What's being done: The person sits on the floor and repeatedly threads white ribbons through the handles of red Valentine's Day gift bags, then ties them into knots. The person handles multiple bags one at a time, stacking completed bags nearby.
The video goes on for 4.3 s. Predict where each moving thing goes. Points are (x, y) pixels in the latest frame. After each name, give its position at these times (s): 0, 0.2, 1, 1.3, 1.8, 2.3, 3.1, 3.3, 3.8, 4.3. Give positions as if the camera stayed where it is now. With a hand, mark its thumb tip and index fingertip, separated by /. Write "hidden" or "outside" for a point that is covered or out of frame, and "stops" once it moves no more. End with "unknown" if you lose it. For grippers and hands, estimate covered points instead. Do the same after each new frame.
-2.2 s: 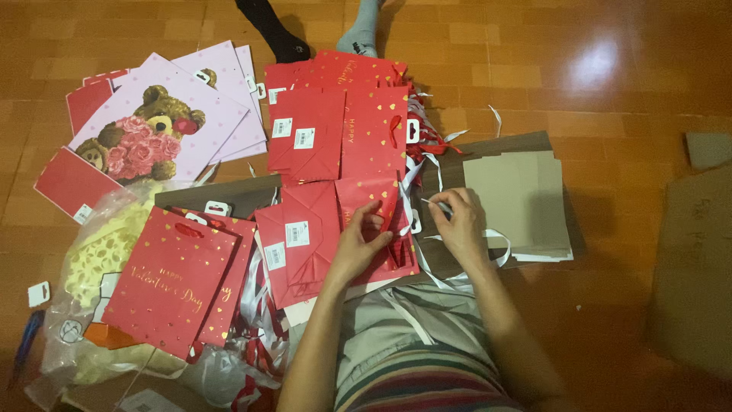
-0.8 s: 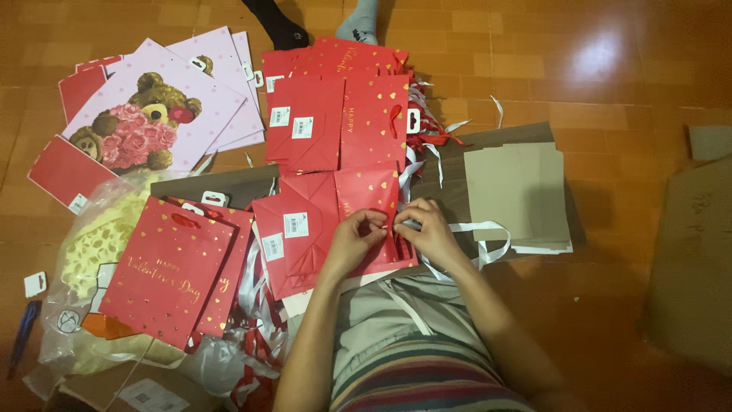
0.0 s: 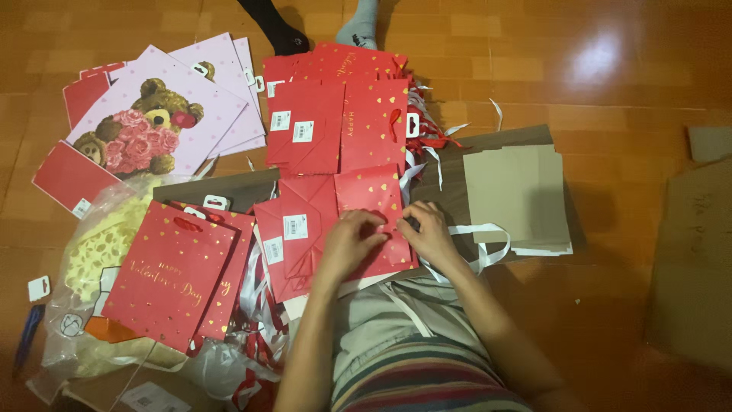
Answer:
small red Valentine's gift bag: (341, 223) (340, 223) (346, 223) (343, 222) (341, 223) (336, 229) (346, 229) (347, 229) (347, 229) (372, 227)
white ribbon: (405, 224) (401, 226) (365, 210) (370, 223) (379, 224) (376, 233) (378, 217) (389, 225) (396, 227) (429, 218)
left hand: (385, 235)/(379, 224) (397, 231)/(390, 226) (326, 187)/(329, 189) (362, 195)/(366, 188) (376, 205)/(374, 205) (378, 215)/(374, 214) (366, 202)/(373, 202) (372, 206)/(377, 205) (369, 204)/(376, 205) (367, 248)/(366, 259)
right hand: (399, 222)/(406, 220) (398, 220)/(406, 221) (399, 220)/(406, 219) (400, 225)/(402, 200) (398, 226)/(396, 198) (399, 225)/(392, 213) (409, 209)/(406, 207) (437, 192)/(431, 189) (406, 219)/(409, 218) (436, 213)/(437, 220)

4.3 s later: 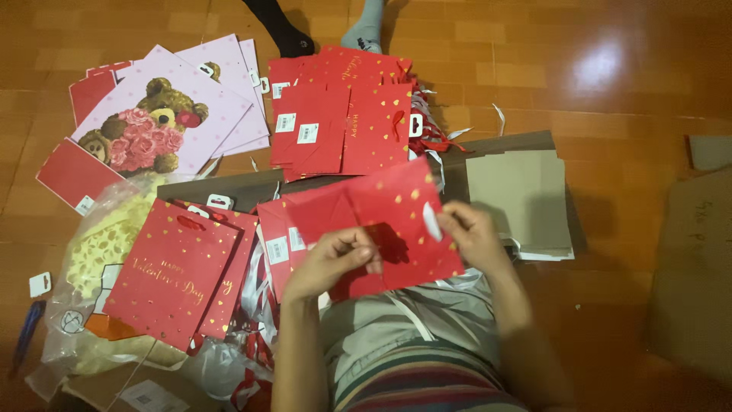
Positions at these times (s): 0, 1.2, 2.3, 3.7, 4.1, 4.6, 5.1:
small red Valentine's gift bag: (375, 229) (353, 132) stops
small red Valentine's gift bag: (297, 246) (349, 236) stops
white ribbon: (431, 221) (397, 120) stops
white ribbon: hidden (502, 241) (465, 241) (460, 249) (364, 230) (379, 247) (384, 249)
left hand: (369, 249)/(368, 260) (394, 209)/(380, 191) (379, 237)/(384, 229) (385, 247)/(385, 245) (317, 208)/(321, 206) (374, 212)/(377, 210) (386, 221)/(387, 216)
right hand: (438, 217)/(439, 223) (438, 235)/(439, 231) (395, 235)/(398, 231) (392, 242)/(401, 228) (401, 236)/(403, 228) (405, 240)/(406, 216) (405, 240)/(405, 215)

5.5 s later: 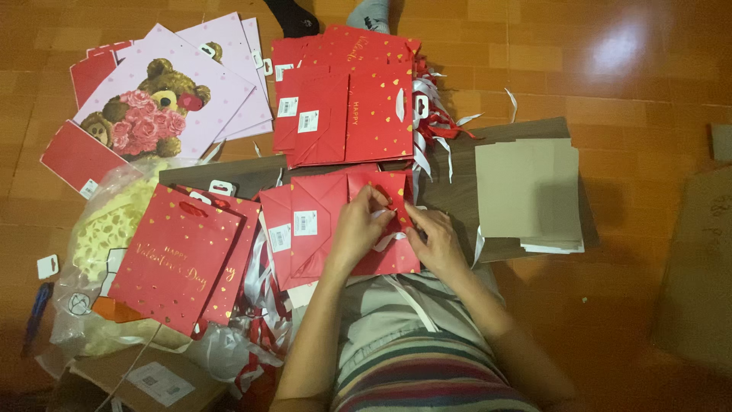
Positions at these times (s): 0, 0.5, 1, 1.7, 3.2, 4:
small red Valentine's gift bag: (353, 224) (350, 227) (356, 229) (357, 228) (355, 116) (355, 116)
large red Valentine's gift bag: (276, 221) (276, 221) (276, 221) (276, 221) (341, 226) (335, 226)
white ribbon: (388, 238) (385, 243) (380, 220) (400, 104) stops
left hand: (390, 212)/(381, 204) (391, 212)/(382, 198) (358, 186)/(376, 189) (370, 192)/(382, 195) (414, 227)/(402, 200) (381, 214)/(380, 205)
right hand: (408, 232)/(407, 202) (407, 234)/(404, 210) (413, 209)/(411, 204) (468, 184)/(462, 182) (437, 241)/(418, 235) (441, 219)/(431, 210)

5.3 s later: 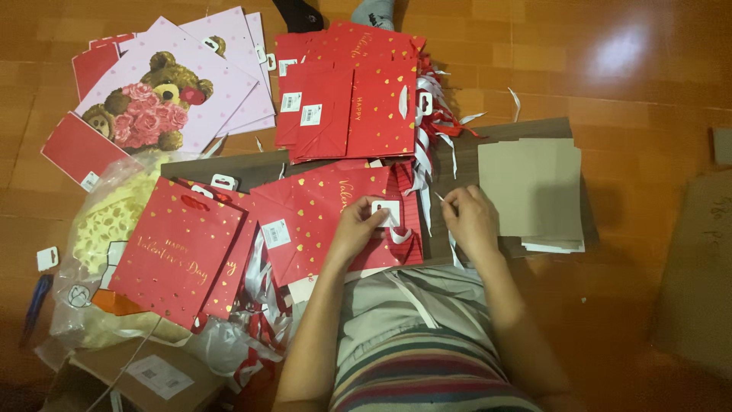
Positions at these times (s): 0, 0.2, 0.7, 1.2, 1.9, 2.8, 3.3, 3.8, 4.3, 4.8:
white ribbon: (451, 223) (443, 225) (418, 216) (401, 229) (408, 231) (411, 232) (406, 232) (403, 232) (407, 230) (375, 208)
left hand: (386, 209)/(387, 208) (387, 209)/(388, 208) (388, 207)/(390, 209) (390, 208)/(387, 217) (393, 210)/(394, 208) (396, 225)/(398, 221) (395, 234)/(395, 222) (394, 234)/(396, 223) (400, 234)/(398, 234) (335, 192)/(335, 195)
right hand: (444, 204)/(451, 203) (433, 207)/(435, 203) (409, 223)/(406, 219) (412, 231)/(411, 226) (415, 233)/(421, 235) (418, 238)/(417, 236) (413, 236)/(413, 232) (406, 235)/(412, 231) (411, 231)/(417, 233) (417, 220)/(418, 208)

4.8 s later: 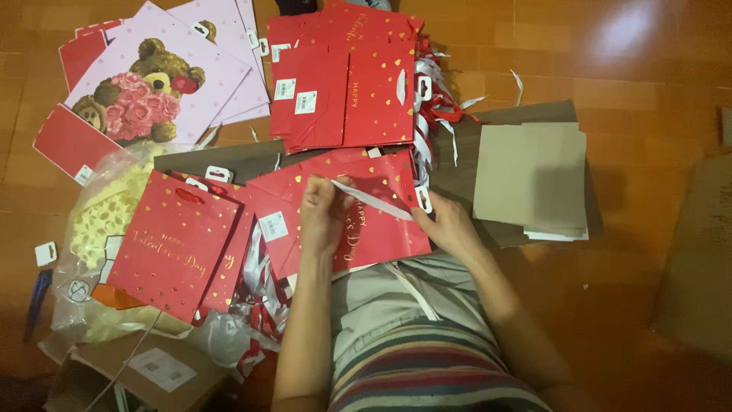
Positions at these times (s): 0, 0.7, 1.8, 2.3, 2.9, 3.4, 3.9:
large red Valentine's gift bag: (337, 213) (339, 214) (353, 223) (353, 221) (354, 221) (369, 222) (424, 89)
white ribbon: (373, 200) (384, 210) (395, 231) (392, 213) (409, 212) (417, 217) (473, 103)
left hand: (332, 184)/(333, 188) (353, 178)/(360, 170) (402, 191)/(397, 189) (387, 182)/(389, 181) (387, 185)/(392, 187) (352, 188)/(356, 186) (384, 207)/(360, 178)
right hand: (417, 212)/(417, 199) (408, 208)/(415, 200) (423, 195)/(411, 194) (425, 185)/(427, 184) (455, 177)/(447, 178) (434, 220)/(433, 226) (490, 108)/(476, 111)

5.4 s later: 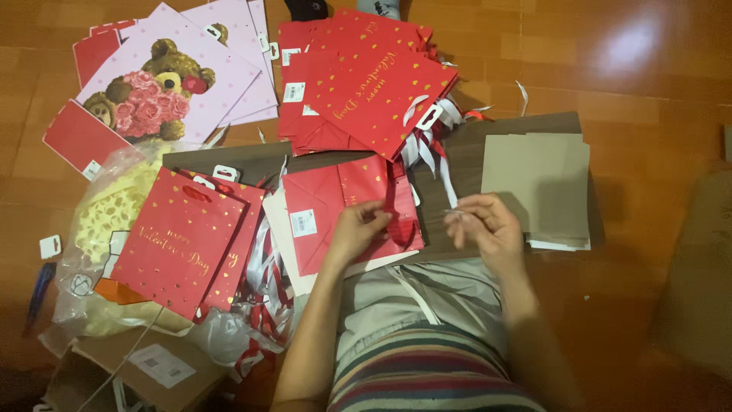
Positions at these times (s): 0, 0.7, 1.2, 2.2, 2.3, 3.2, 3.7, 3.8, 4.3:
white ribbon: (454, 209) (411, 213) (414, 220) (435, 215) (435, 215) (440, 211) (384, 211) (378, 209) (389, 216)
left hand: (387, 216)/(392, 209) (385, 217)/(390, 219) (386, 217)/(391, 220) (388, 217)/(390, 216) (391, 221)/(391, 219) (401, 224)/(394, 214) (356, 196)/(358, 198) (335, 190)/(339, 188) (388, 190)/(386, 189)
right hand: (466, 216)/(461, 205) (413, 207)/(408, 205) (406, 220)/(409, 217) (404, 218)/(405, 214) (403, 220)/(404, 217) (407, 216)/(412, 217) (412, 216)/(416, 218) (411, 214)/(415, 215) (403, 198)/(405, 176)

